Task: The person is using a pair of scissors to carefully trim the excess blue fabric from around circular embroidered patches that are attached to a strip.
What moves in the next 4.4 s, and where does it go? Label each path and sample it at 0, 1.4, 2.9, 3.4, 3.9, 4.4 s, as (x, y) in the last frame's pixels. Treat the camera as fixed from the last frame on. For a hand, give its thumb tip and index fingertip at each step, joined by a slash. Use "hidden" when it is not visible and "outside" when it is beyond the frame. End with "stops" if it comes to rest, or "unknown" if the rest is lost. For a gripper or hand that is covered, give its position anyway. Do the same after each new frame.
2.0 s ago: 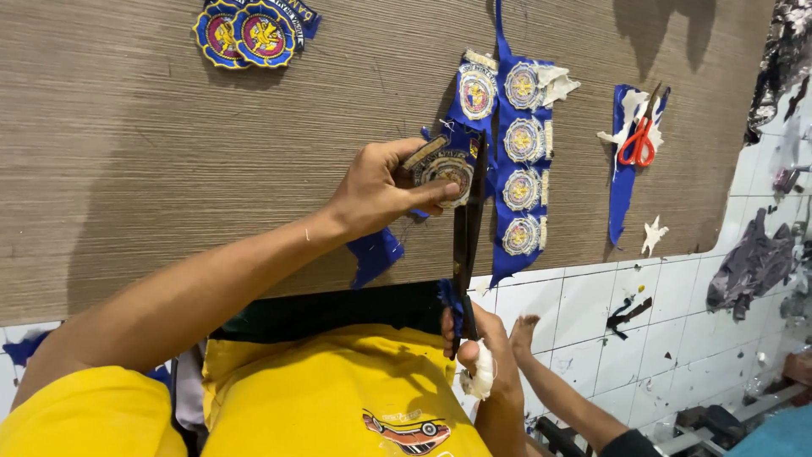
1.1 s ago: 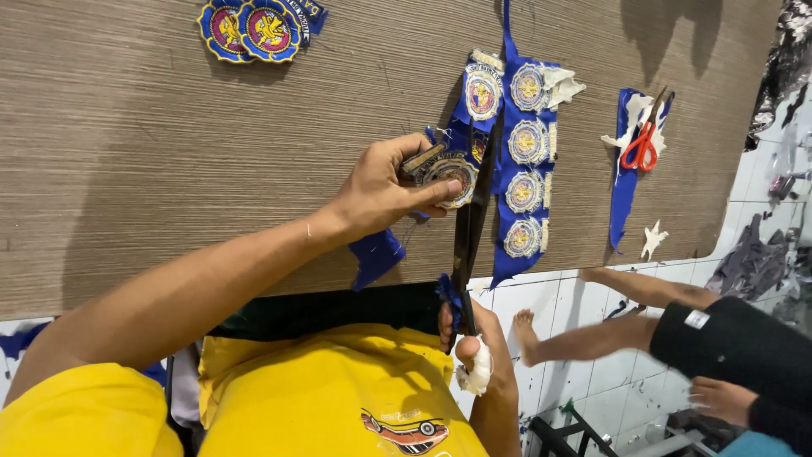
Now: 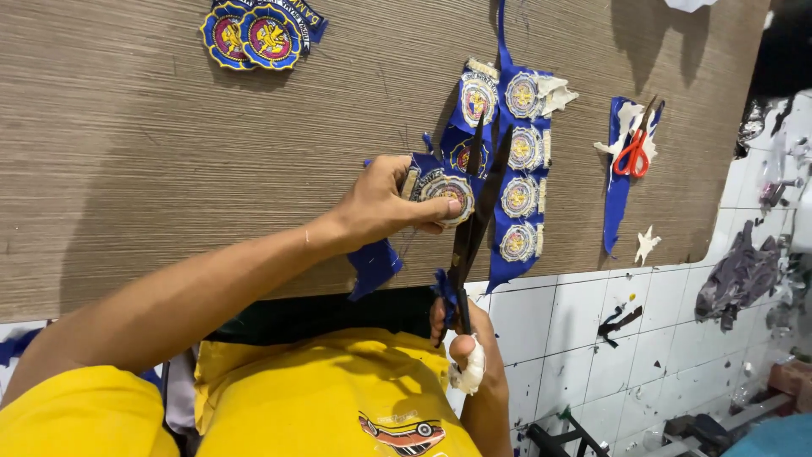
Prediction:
left hand: (457, 209)/(452, 195) (458, 206)/(449, 208) (457, 209)/(451, 208) (450, 211)/(439, 212) (435, 214)/(435, 210) (451, 215)/(427, 221)

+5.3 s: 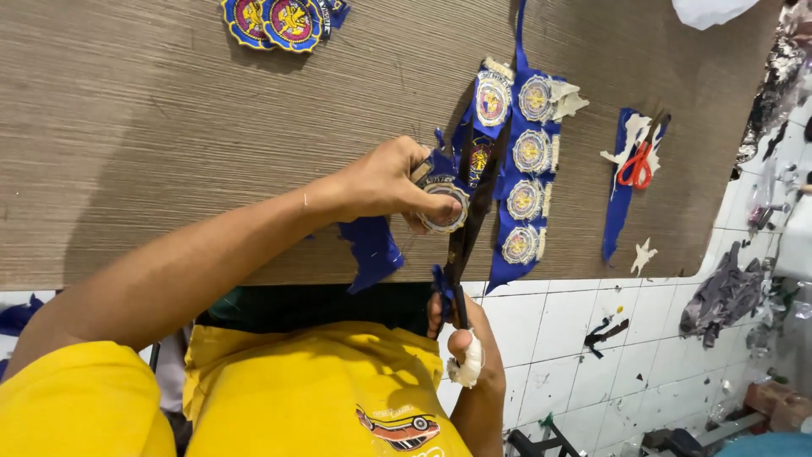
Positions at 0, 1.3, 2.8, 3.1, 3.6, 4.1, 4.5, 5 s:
large black scissors: (459, 249) (463, 247) (458, 248) (458, 248) (468, 243) (472, 245) (469, 241) (486, 241)
round embroidered patch with blue trim: (441, 203) (443, 201) (439, 210) (439, 209) (458, 191) (458, 197) (455, 193) (456, 167)
left hand: (461, 210)/(447, 208) (459, 210)/(436, 210) (460, 210)/(405, 200) (462, 209)/(418, 212) (463, 207)/(458, 189) (464, 215)/(458, 202) (464, 214)/(461, 193) (460, 191)/(444, 137)
right hand: (467, 341)/(433, 314) (468, 340)/(437, 320) (467, 338)/(433, 315) (462, 336)/(434, 313) (466, 327)/(437, 313) (482, 345)/(432, 312) (462, 334)/(432, 305) (480, 330)/(441, 306)

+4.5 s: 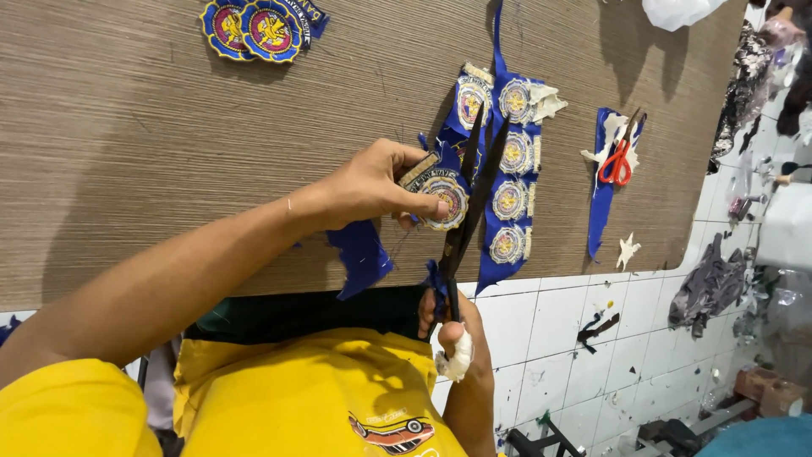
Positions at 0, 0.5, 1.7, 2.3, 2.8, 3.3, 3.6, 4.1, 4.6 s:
large black scissors: (455, 244) (472, 243) (451, 269) (443, 266) (451, 258) (452, 252) stops
round embroidered patch with blue trim: (439, 197) (438, 171) (452, 162) (448, 161) (450, 180) (446, 179) (444, 180) (439, 187) (437, 183)
left hand: (448, 217)/(445, 196) (444, 195)/(426, 142) (447, 185)/(447, 170) (447, 185)/(429, 194) (446, 205)/(435, 209) (448, 201)/(439, 210) (444, 203)/(439, 208) (439, 211)/(415, 213) (435, 205)/(414, 211)
right hand: (452, 336)/(422, 308) (469, 330)/(431, 308) (463, 355)/(430, 343) (454, 356)/(422, 332) (478, 344)/(434, 336) (466, 354)/(428, 320) (474, 344)/(427, 316) (472, 356)/(426, 318) (467, 351)/(429, 320)

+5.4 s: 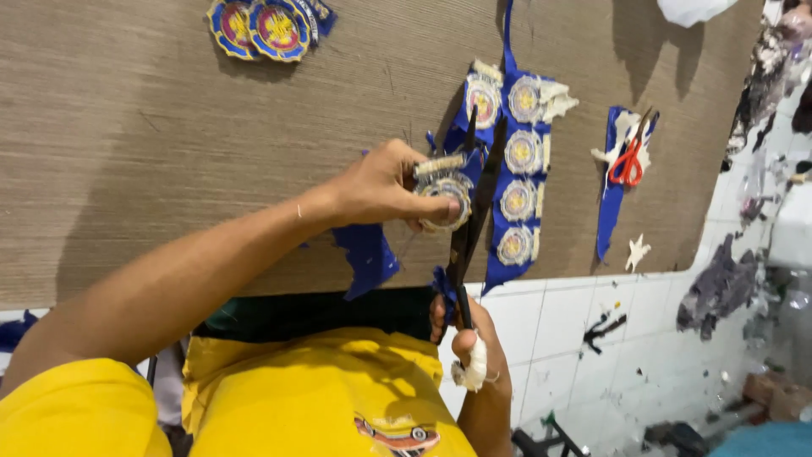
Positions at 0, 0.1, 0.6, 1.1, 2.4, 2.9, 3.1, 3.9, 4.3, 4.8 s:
large black scissors: (463, 245) (463, 244) (461, 250) (460, 254) (460, 262) (464, 257) (460, 253) (460, 247) stops
round embroidered patch with blue trim: (444, 198) (444, 199) (439, 198) (438, 198) (429, 210) (433, 201) (438, 201) (439, 204) (443, 206) (446, 208)
left hand: (450, 211)/(439, 208) (458, 211)/(439, 215) (447, 214)/(426, 209) (452, 215)/(438, 214) (443, 227)/(406, 215) (447, 211)/(418, 212) (451, 213)/(441, 206) (452, 214)/(442, 210) stops
right hand: (468, 347)/(433, 314) (470, 336)/(436, 317) (471, 345)/(442, 324) (475, 350)/(440, 326) (478, 358)/(456, 340) (480, 352)/(455, 333) (482, 354)/(441, 326) (479, 347)/(438, 316) (470, 343)/(430, 313) (470, 345)/(426, 306)

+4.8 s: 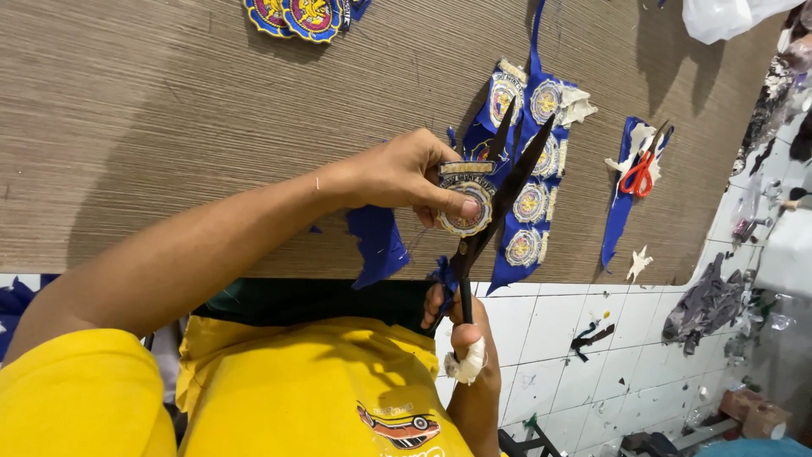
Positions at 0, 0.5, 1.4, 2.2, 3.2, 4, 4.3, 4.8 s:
large black scissors: (473, 241) (477, 240) (472, 242) (469, 253) (468, 250) (458, 249) (458, 250) (491, 239)
round embroidered patch with blue trim: (466, 203) (466, 199) (462, 197) (478, 223) (493, 224) (494, 220) (493, 224) (498, 209)
left hand: (477, 213)/(466, 204) (478, 208)/(472, 201) (470, 203)/(468, 202) (476, 200)/(461, 203) (477, 204)/(438, 212) (479, 214)/(439, 227) (477, 221)/(441, 235) (475, 205)/(445, 199)
right hand: (477, 343)/(431, 301) (486, 347)/(436, 302) (477, 341)/(437, 311) (476, 337)/(437, 312) (474, 335)/(438, 314) (451, 331)/(422, 317) (455, 339)/(419, 313) (478, 326)/(443, 304)

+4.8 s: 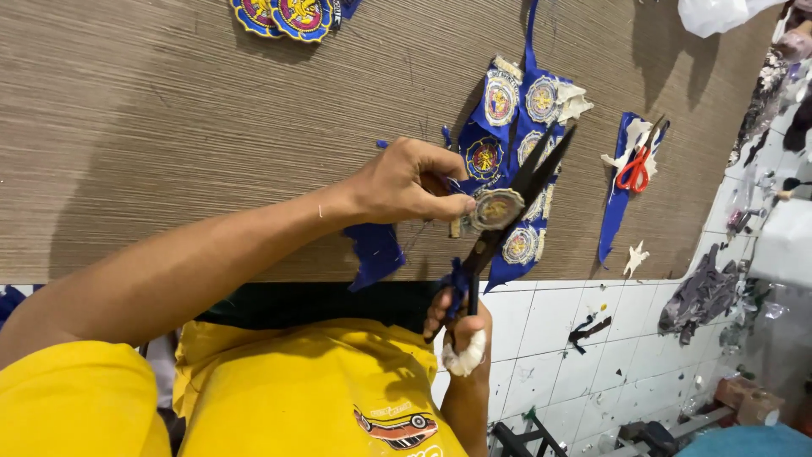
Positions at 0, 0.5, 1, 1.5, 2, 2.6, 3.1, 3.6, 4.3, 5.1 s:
large black scissors: (488, 239) (560, 224) (573, 217) (565, 223) (592, 238) (636, 260) (485, 261) (468, 269) (483, 267) (496, 278)
round embroidered patch with blue trim: (495, 209) (466, 254) (461, 256) (456, 260) (471, 261) (454, 229) (468, 185) (462, 182) (460, 176) (464, 175)
left hand: (471, 206)/(441, 201) (460, 227)/(470, 221) (479, 250)/(479, 233) (466, 240)/(474, 220) (463, 264)/(466, 253) (458, 222)/(464, 219) (473, 192)/(459, 181) (470, 190)/(465, 174) (468, 183)/(456, 164) (474, 187)/(473, 160)
right hand: (476, 326)/(441, 304) (493, 281)/(483, 277) (472, 257)/(477, 266) (467, 264)/(475, 273) (486, 263)/(499, 272) (516, 273)/(531, 283) (471, 356)/(449, 334) (457, 365)/(448, 349) (452, 345)/(491, 354) (477, 362)/(465, 343)

